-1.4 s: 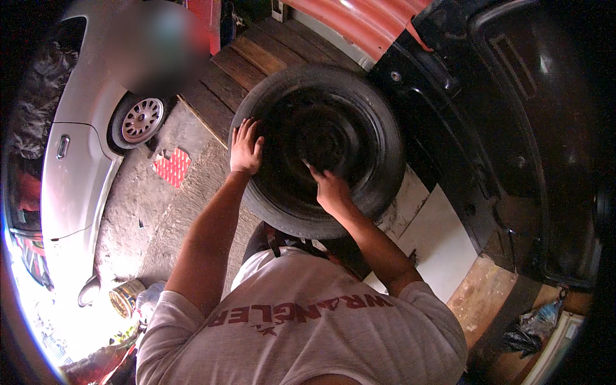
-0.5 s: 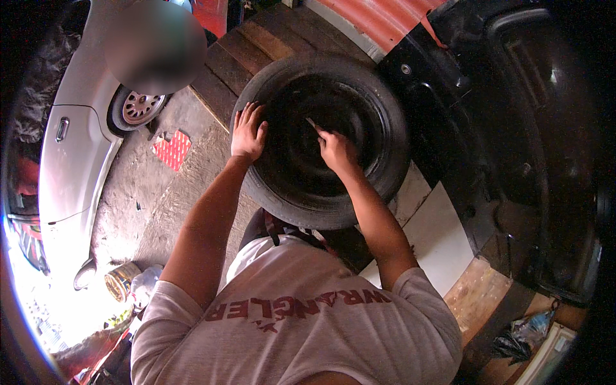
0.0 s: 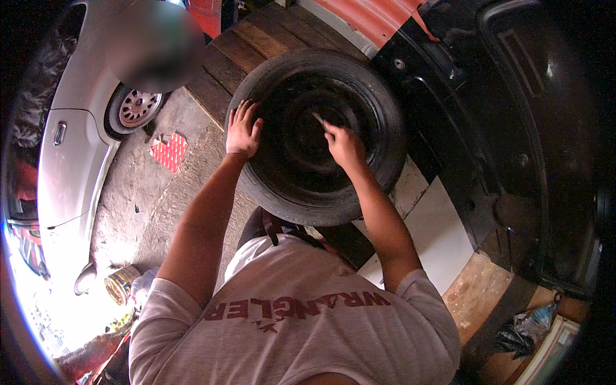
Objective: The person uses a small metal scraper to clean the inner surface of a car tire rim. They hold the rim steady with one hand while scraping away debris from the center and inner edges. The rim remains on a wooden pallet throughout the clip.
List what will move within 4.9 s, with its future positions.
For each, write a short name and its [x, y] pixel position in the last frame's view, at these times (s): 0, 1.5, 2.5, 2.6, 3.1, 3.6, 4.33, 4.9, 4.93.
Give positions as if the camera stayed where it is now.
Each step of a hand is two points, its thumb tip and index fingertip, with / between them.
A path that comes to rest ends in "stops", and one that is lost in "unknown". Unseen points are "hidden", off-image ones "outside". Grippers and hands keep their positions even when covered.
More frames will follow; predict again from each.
small metal scraper: [321, 122] [322, 158] [318, 158] [330, 157] [312, 122] [331, 146] [326, 144] [338, 146] [341, 142]
right hand: [326, 136]/[325, 125] [332, 166]/[326, 156] [323, 172]/[324, 160] [331, 167]/[333, 155] [313, 135]/[312, 122] [338, 157]/[336, 143] [343, 146]/[332, 140] [356, 153]/[346, 145] [359, 151]/[349, 142]

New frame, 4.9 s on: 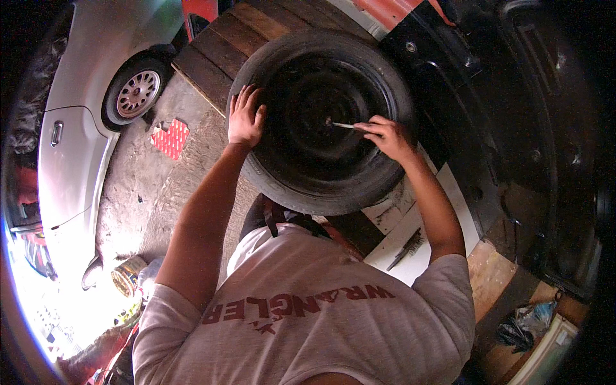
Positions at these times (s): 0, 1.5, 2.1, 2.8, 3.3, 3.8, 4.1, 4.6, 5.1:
small metal scraper: [349, 126] [341, 136] [339, 131] [353, 127] [338, 127] [335, 125] [344, 138] [328, 130] [327, 108]
right hand: [368, 136]/[358, 126] [362, 133]/[349, 134] [358, 125]/[345, 128] [372, 129]/[359, 127] [357, 122]/[344, 123] [357, 122]/[343, 124] [362, 142]/[350, 137] [341, 141]/[333, 130] [333, 119]/[331, 106]

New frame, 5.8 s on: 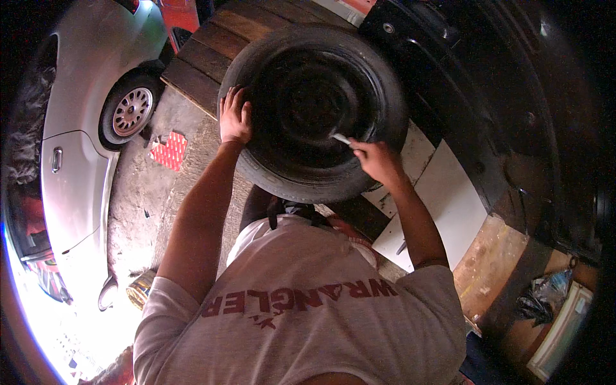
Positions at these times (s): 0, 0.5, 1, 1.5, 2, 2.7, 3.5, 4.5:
small metal scraper: [346, 141] [353, 128] [341, 148] [336, 147] [356, 117] [332, 143] [359, 100] [296, 95]
left hand: [248, 102]/[243, 88] [251, 105]/[247, 91] [256, 109]/[255, 93] [263, 89]/[260, 72] unknown
right hand: [357, 152]/[350, 142] [361, 140]/[360, 131] [348, 164]/[345, 152] [341, 164]/[341, 149] [361, 138]/[359, 122] [337, 155]/[337, 143] [355, 110]/[360, 105] [307, 105]/[304, 94]

